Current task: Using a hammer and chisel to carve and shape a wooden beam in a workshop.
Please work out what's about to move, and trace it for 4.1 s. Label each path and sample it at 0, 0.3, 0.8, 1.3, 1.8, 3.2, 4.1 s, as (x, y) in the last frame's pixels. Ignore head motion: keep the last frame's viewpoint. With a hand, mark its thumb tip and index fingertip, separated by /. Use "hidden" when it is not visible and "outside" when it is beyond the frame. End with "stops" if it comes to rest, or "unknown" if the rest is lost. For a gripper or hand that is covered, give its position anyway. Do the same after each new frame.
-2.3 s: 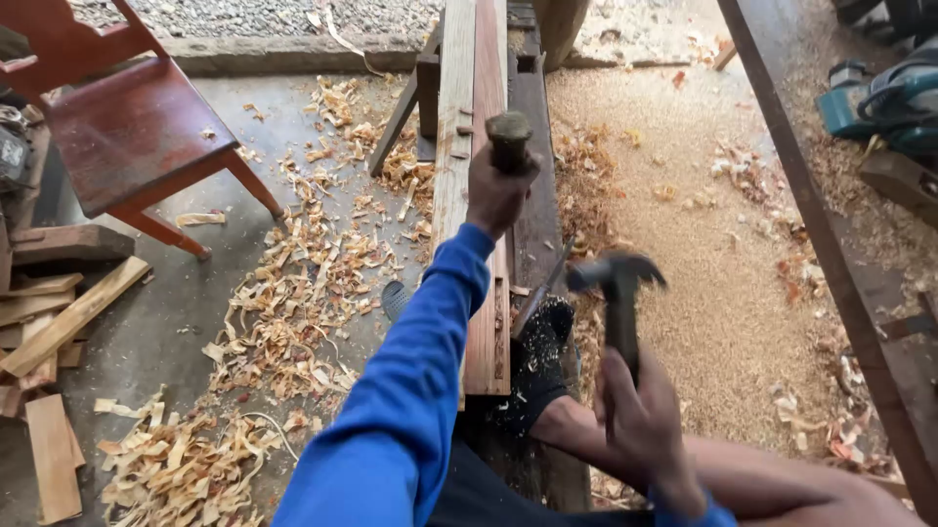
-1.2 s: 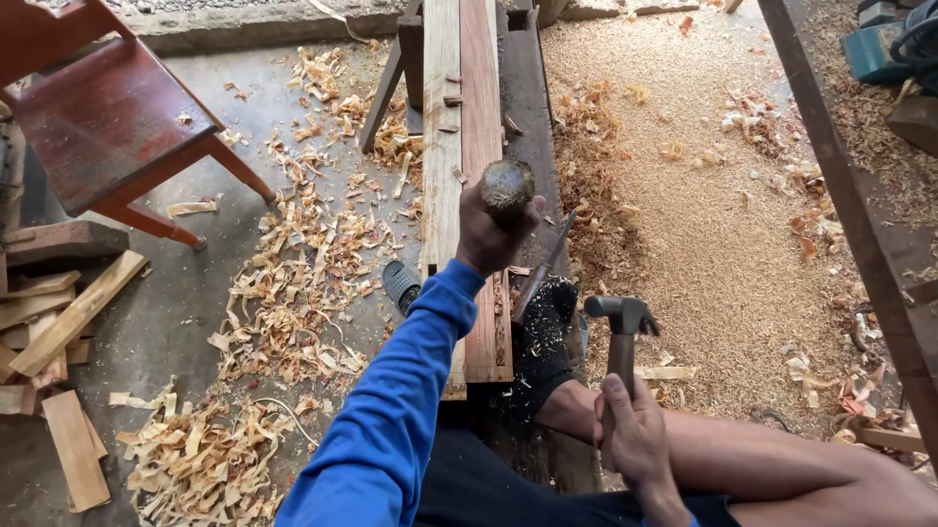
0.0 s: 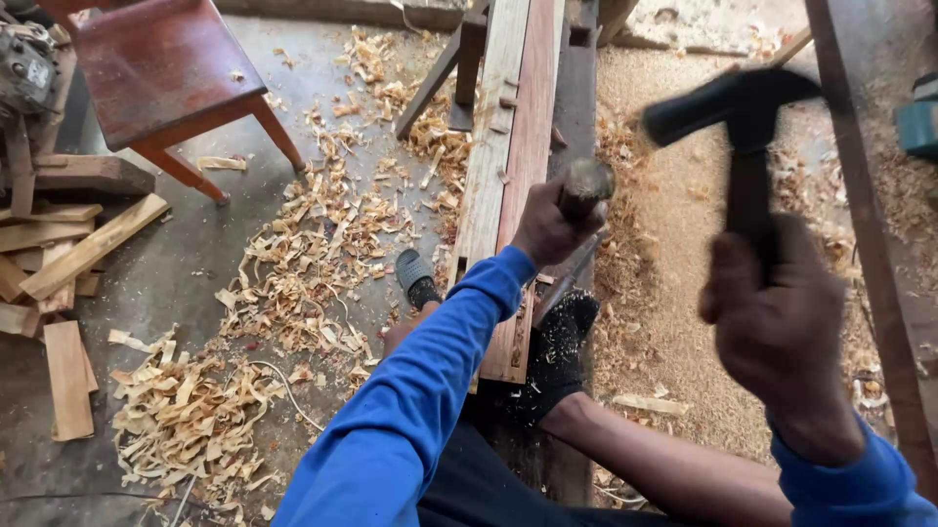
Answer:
claw hammer: (749, 183) (639, 237) (705, 340) (695, 347) (689, 266) (725, 270) (674, 373)
wide-blade chisel: (576, 201) (568, 214) (494, 237) (536, 250) (536, 245) (573, 239) (521, 276)
left hand: (602, 214)/(600, 186) (602, 218)/(596, 189) (540, 230)/(532, 231) (572, 253)/(562, 247) (570, 250)/(562, 243) (600, 257)/(600, 225) (557, 279)/(547, 276)
right hand: (716, 240)/(729, 247) (629, 272)/(656, 275) (691, 366)/(676, 387) (681, 377)/(669, 395) (671, 308)/(676, 307) (672, 293)/(675, 289) (662, 408)/(645, 421)

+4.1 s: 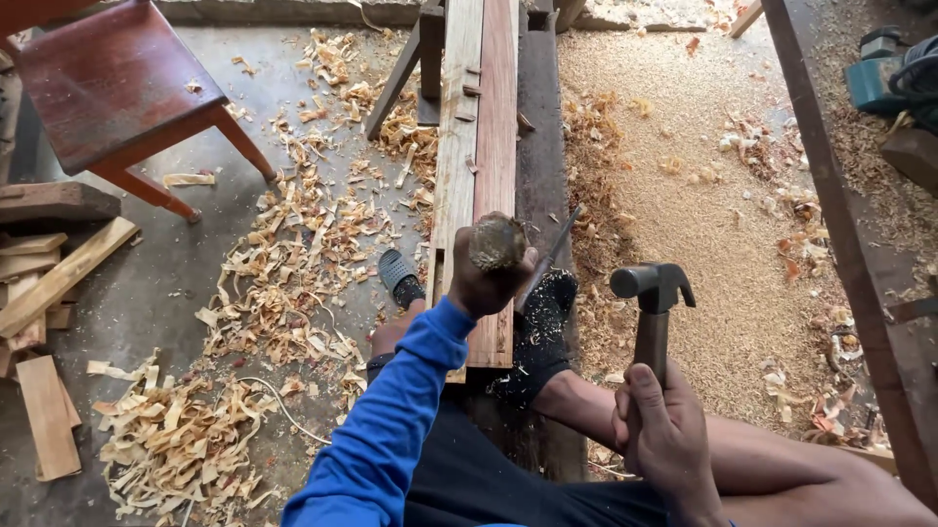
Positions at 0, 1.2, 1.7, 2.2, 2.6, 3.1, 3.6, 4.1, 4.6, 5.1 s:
claw hammer: (652, 334) (614, 269) (658, 334) (657, 308) (716, 282) (704, 281) (708, 282) (595, 295) (643, 290) (845, 334)
wide-blade chisel: (495, 252) (537, 245) (471, 276) (495, 274) (502, 277) (509, 270) (518, 273) (528, 282) (538, 273) (549, 264)
left hand: (532, 252)/(522, 249) (574, 239)/(569, 215) (513, 270)/(507, 270) (531, 274)/(523, 275) (538, 279)/(528, 270) (546, 275)/(536, 267) (552, 283)/(542, 269) (561, 282)/(549, 256) (577, 275)/(567, 243) (580, 273)/(570, 244)
right hand: (643, 368)/(628, 384) (612, 299)/(636, 297) (648, 370)/(636, 390) (646, 347)/(633, 358) (699, 337)/(675, 324) (690, 339)/(665, 325) (684, 340)/(662, 323) (594, 340)/(619, 322) (619, 357)/(642, 331) (756, 348)/(735, 357)

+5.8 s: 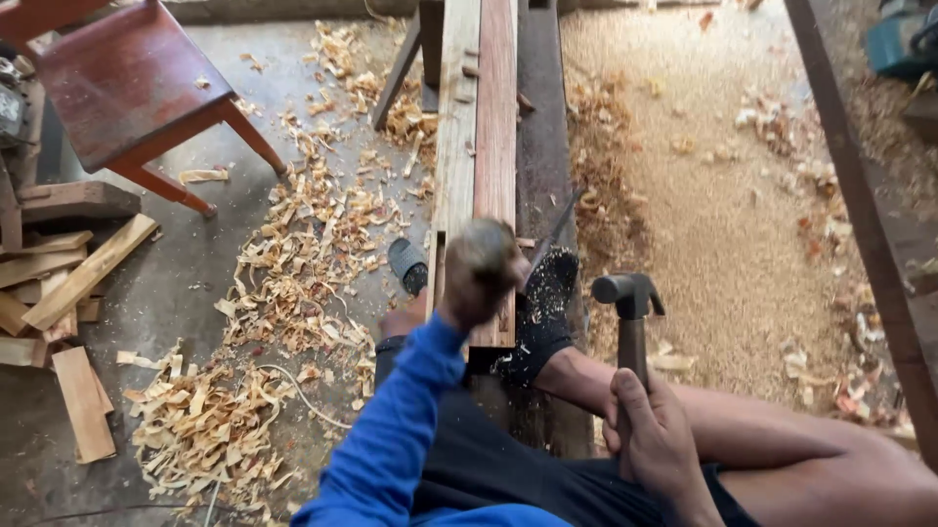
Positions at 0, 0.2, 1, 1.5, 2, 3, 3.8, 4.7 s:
claw hammer: (632, 344) (643, 343) (625, 332) (621, 327) (675, 299) (621, 296) (596, 304) (640, 322)
wide-blade chisel: (484, 263) (492, 285) (493, 296) (498, 290) (509, 282) (550, 287) (534, 276) (504, 236)
left hand: (525, 267)/(514, 251) (534, 283)/(512, 260) (535, 292)/(512, 270) (536, 288)/(509, 263) (546, 289)/(535, 273) (575, 287)/(572, 251) (563, 279)/(564, 244) (537, 236)/(533, 227)
right hand: (620, 369)/(613, 405) (637, 376)/(617, 389) (619, 364)/(605, 384) (615, 358)/(602, 374) (650, 342)/(652, 337) (624, 355)/(654, 338) (602, 358)/(627, 336) (629, 351)/(618, 365)

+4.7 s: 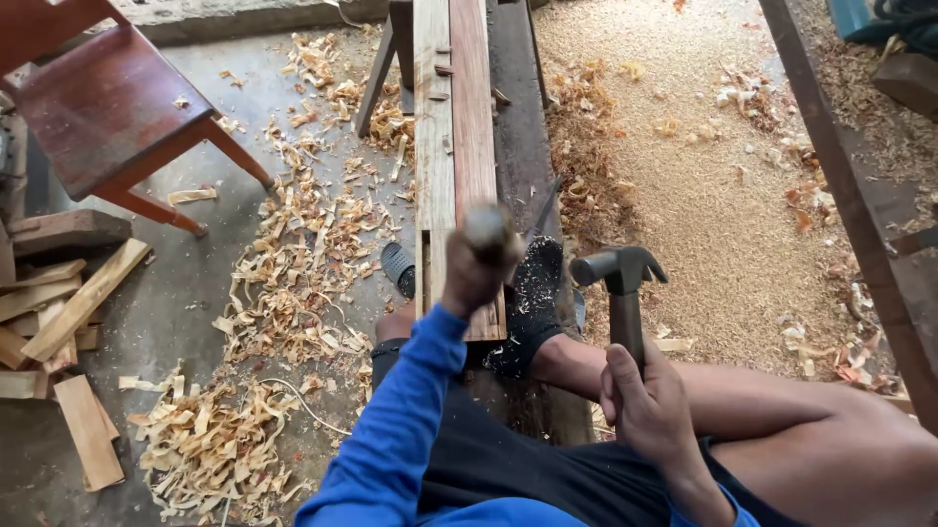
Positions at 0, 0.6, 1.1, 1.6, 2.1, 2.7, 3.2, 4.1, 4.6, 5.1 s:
claw hammer: (624, 319) (617, 348) (610, 336) (612, 336) (627, 337) (635, 337) (646, 350) (623, 358) (626, 353) (642, 347)
wide-blade chisel: (487, 242) (466, 197) (405, 238) (517, 253) (485, 284) (485, 280) (597, 129) (513, 147) stops
left hand: (519, 240)/(514, 232) (479, 147)/(474, 145) (369, 181)/(362, 184) (522, 269)/(522, 247) (504, 317)/(458, 267) (491, 313)/(470, 255) (576, 217)/(586, 196) (503, 173)/(519, 173) (536, 274)/(568, 246) (537, 272)/(553, 257)
right hand: (614, 348)/(606, 363) (613, 373)/(600, 388) (606, 359)/(592, 372) (608, 360)/(595, 378) (621, 357)/(604, 368) (622, 362)/(610, 372) (636, 376)/(620, 389) (615, 377)/(602, 389) (619, 372)/(612, 392) (634, 368)/(620, 379)

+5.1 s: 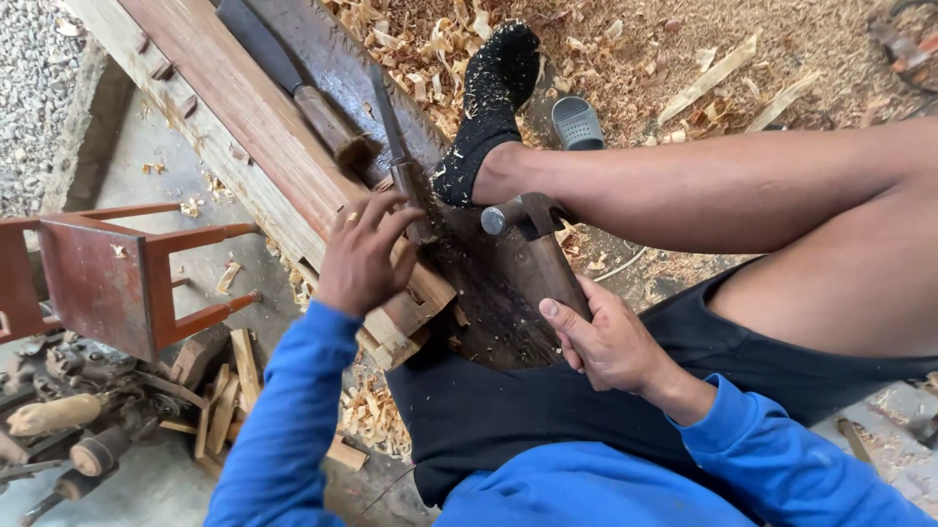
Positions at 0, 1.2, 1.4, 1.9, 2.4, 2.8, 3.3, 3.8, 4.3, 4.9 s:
claw hammer: (550, 263) (544, 275) (558, 271) (559, 279) (527, 299) (521, 348) (556, 485) (483, 369) (302, 315) (252, 93)
narrow chisel: (403, 161) (403, 161) (404, 166) (209, 296) (266, 249) (306, 257) (306, 245) (296, 226) (309, 217) (312, 213)
left hand: (414, 244)/(417, 214) (467, 252)/(391, 214) (441, 223)/(397, 190) (226, 317)/(190, 277) (234, 244)/(250, 214) (291, 257)/(260, 215) (298, 230)/(295, 221) (277, 212)/(280, 198) (281, 194)/(302, 186) (289, 187)/(304, 184)
right hand: (545, 304)/(549, 311) (549, 309)/(568, 323) (563, 308)/(575, 316) (567, 315)/(576, 324) (539, 338)/(544, 340) (537, 395)/(535, 382) outside/(533, 440) (490, 405)/(475, 360) (314, 349)/(309, 304) (218, 146)/(236, 120)

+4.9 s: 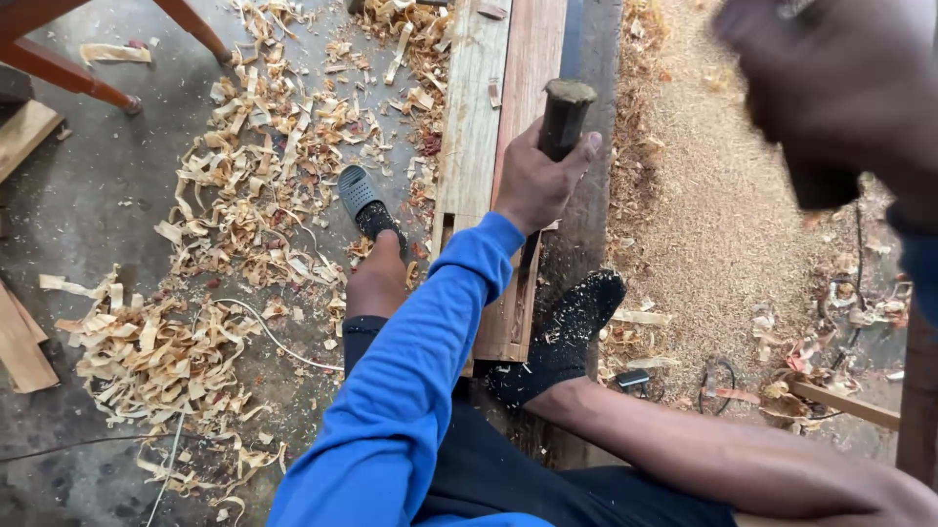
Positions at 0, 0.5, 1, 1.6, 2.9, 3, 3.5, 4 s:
claw hammer: (813, 124) (789, 108) (794, 103) (766, 48) (679, 200) (706, 269) (705, 307) (688, 313)
narrow chisel: (551, 161) (544, 165) (552, 170) (553, 170) (608, 284) (594, 393) (628, 215) (562, 368)
left hand: (600, 139)/(585, 142) (584, 145)/(571, 153) (590, 151)/(574, 159) (589, 158)/(576, 164) (626, 313)/(633, 298) (601, 394)/(603, 376) (658, 211)/(621, 211) (527, 356)/(531, 341)
right hand: (686, 85)/(702, 84) (694, 17)/(698, 12) (716, 37)/(729, 65) (747, 2)/(745, 14) (657, 242)/(663, 217) (676, 299)/(682, 281) (675, 323)/(680, 306) (660, 325)/(665, 312)

